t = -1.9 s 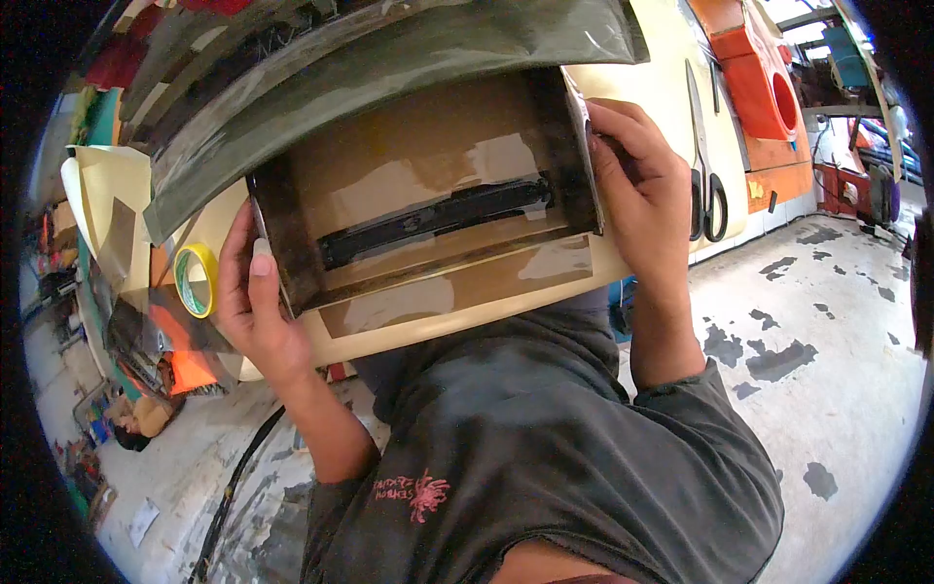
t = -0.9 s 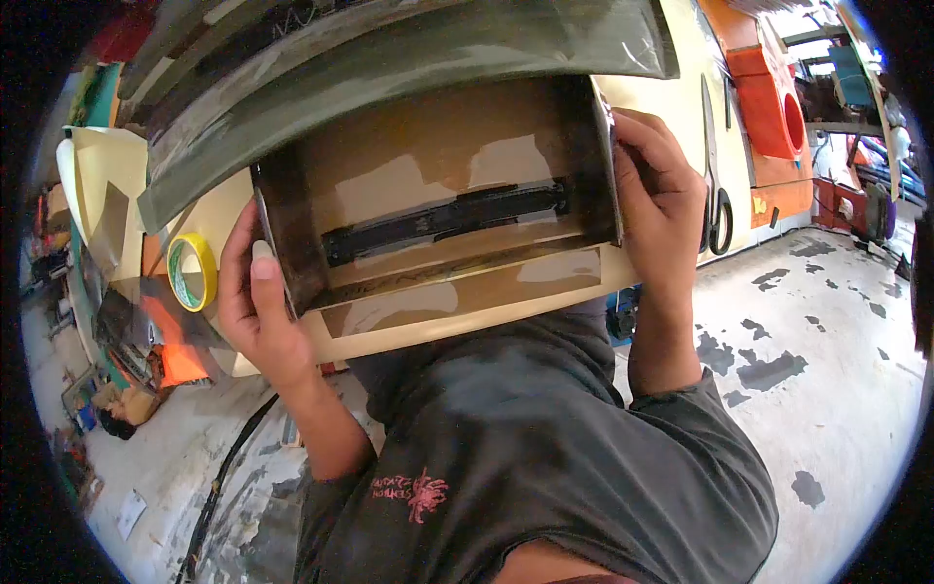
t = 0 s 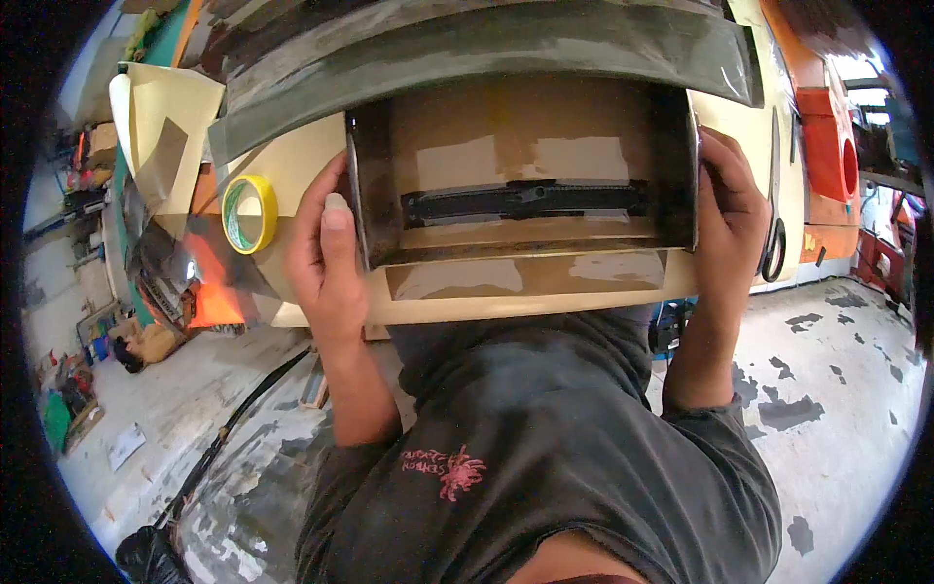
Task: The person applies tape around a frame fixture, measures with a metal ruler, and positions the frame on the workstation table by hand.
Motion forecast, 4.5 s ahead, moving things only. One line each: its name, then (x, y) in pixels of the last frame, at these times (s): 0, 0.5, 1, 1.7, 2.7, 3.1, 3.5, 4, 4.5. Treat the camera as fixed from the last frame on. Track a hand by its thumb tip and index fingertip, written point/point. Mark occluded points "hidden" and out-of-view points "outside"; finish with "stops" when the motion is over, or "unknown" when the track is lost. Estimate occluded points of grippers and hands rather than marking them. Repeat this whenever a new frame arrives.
left hand: (325, 203)/(337, 159) (335, 206)/(333, 158) (536, 305)/(522, 225) (553, 307)/(528, 238) (544, 297)/(534, 237) (545, 296)/(531, 241) (500, 297)/(488, 269) (353, 371)/(345, 329) (409, 300)/(398, 283)
right hand: (693, 165)/(688, 136) (691, 166)/(686, 136) (693, 163)/(686, 134) (692, 162)/(689, 131) (693, 164)/(688, 130) (692, 164)/(687, 130) (693, 164)/(689, 131) (700, 160)/(694, 128) (660, 284)/(679, 259)

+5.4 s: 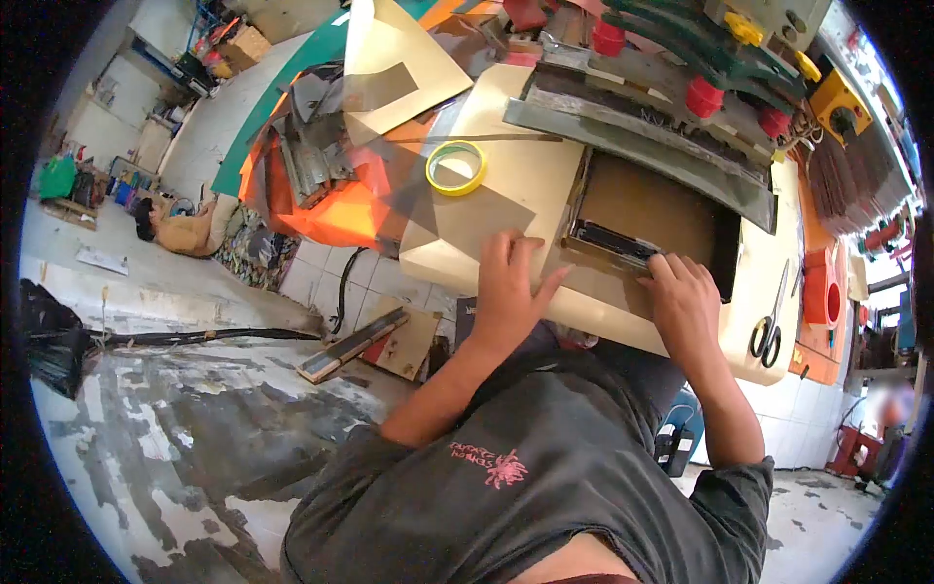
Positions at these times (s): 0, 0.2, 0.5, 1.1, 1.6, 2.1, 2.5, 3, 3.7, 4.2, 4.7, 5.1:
rectangular metal frame: (652, 222) (653, 223) (664, 225) (677, 237) (688, 250) (694, 263) (687, 261) stops
tinted plastic sheet with zipper: (639, 237) (639, 237) (641, 235) (644, 244) (645, 245) (593, 248) (503, 214) (383, 133) (403, 127) stops
curled cream paper sheet: (397, 70) (397, 70) (397, 70) (397, 70) (397, 70) (397, 70) (397, 70) (397, 70) (414, 48) (413, 44) (406, 48) (406, 48)
left hand: (564, 270)/(538, 242) (565, 270)/(541, 247) (563, 265)/(545, 251) (560, 262)/(546, 248) (554, 264)/(544, 251) (498, 246)/(486, 249) (393, 162)/(383, 153) (325, 77)/(320, 73) (407, 88)/(393, 76) (382, 72)/(379, 76) (346, 72)/(331, 94) (366, 63)/(356, 83)
right hand: (645, 283)/(655, 276) (646, 285)/(656, 278) (659, 284)/(673, 280) (678, 305)/(682, 293) (679, 320)/(688, 313) (679, 336)/(690, 336) (675, 334)/(689, 330) stops

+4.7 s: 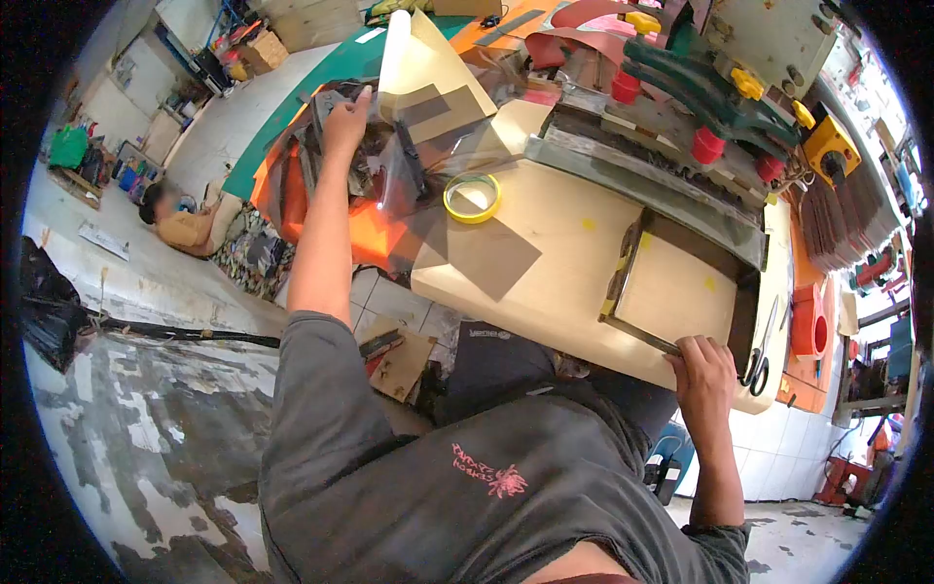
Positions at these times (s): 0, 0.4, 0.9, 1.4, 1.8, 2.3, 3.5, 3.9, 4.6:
curled cream paper sheet: (426, 76) (426, 76) (440, 66) (431, 70) (381, 18) (284, 18) (373, 19) (407, 53) (407, 53)
left hand: (372, 91)/(354, 110) (391, 84)/(377, 102) (398, 87)/(392, 101) (394, 103)/(388, 106) (348, 48)/(339, 43) (304, 52)/(283, 52) (365, 39)/(363, 41) (327, 81)/(318, 83) (326, 118)/(303, 119)

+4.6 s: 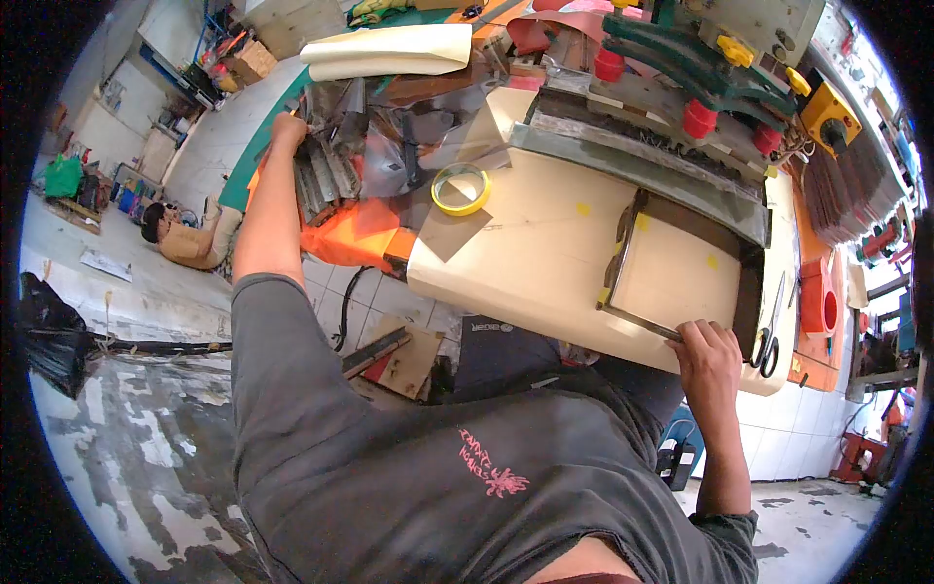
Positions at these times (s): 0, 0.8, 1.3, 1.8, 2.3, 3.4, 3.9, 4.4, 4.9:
tinted plastic sheet: (339, 114) (367, 84) (404, 83) stops
tinted plastic sheet: hidden hidden (292, 142) (269, 120) (277, 86) hidden hidden hidden hidden
tinted plastic sheet: hidden hidden hidden hidden hidden (288, 135) (266, 165) (224, 79) (294, 7)
left hand: (314, 123)/(291, 126) (303, 73)/(310, 78) (285, 124)/(280, 124) (253, 100)/(246, 94) (255, 69)/(251, 64) (286, 112)/(281, 107) (276, 187)/(254, 191) (222, 90)/(215, 97) outside

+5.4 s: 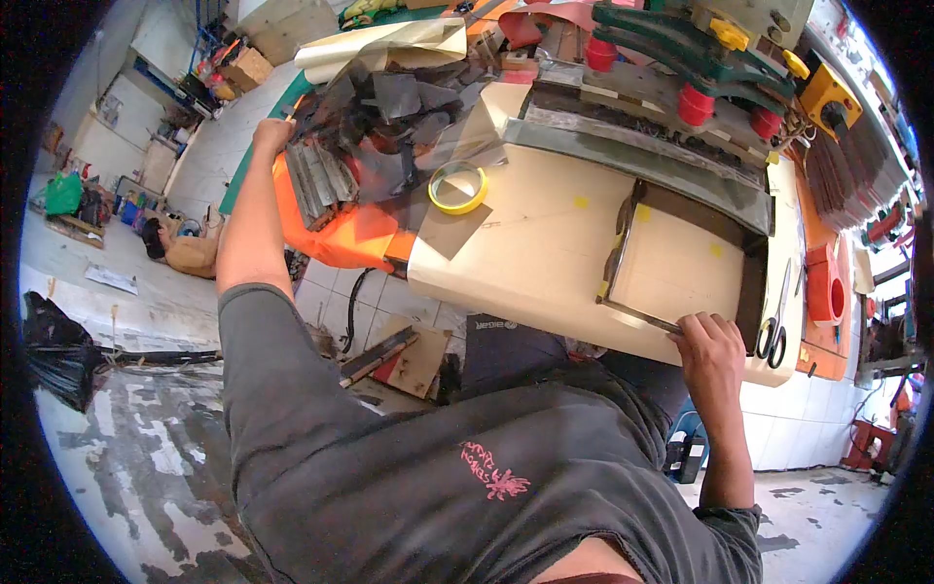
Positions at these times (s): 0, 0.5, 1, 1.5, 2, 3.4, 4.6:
tinted plastic sheet with zipper: hidden (322, 120) (325, 116) (286, 46) (379, 56) (396, 126) (395, 124)
left hand: (291, 130)/(287, 125) (302, 138)/(297, 125) (304, 115)/(298, 113) (254, 28)/(246, 20) (264, 45)/(287, 31) (346, 127)/(324, 129) (338, 123)/(333, 110)

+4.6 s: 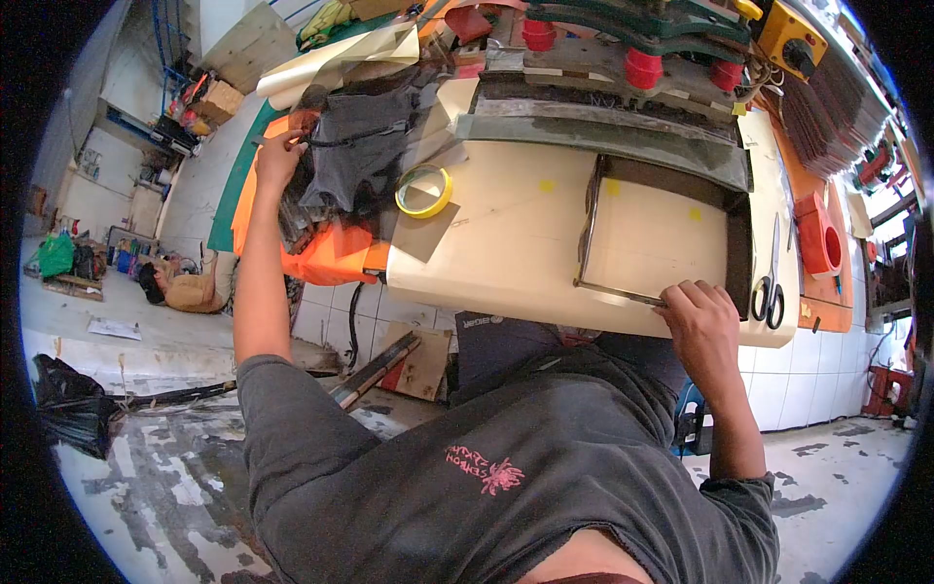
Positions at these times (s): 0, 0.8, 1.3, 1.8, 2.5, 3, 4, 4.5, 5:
tinted plastic sheet with zipper: (359, 137) (361, 142) (367, 148) (362, 144) (359, 144) (335, 110) (418, 267) (447, 261) (539, 270)
left hand: (303, 146)/(297, 134) (320, 140)/(303, 131) (369, 125)/(354, 101) (370, 137)/(352, 101) (374, 140)/(348, 103) (277, 93)/(273, 85) (281, 273)/(269, 229) (387, 295)/(386, 276) (530, 340)/(539, 310)
right hand: (659, 310)/(673, 304) (659, 310)/(672, 304) (665, 307)/(674, 302) (664, 309)/(673, 304) (661, 310)/(674, 305) (674, 311)/(675, 303) (667, 306)/(682, 299) (668, 305)/(681, 294) (669, 302)/(686, 290)

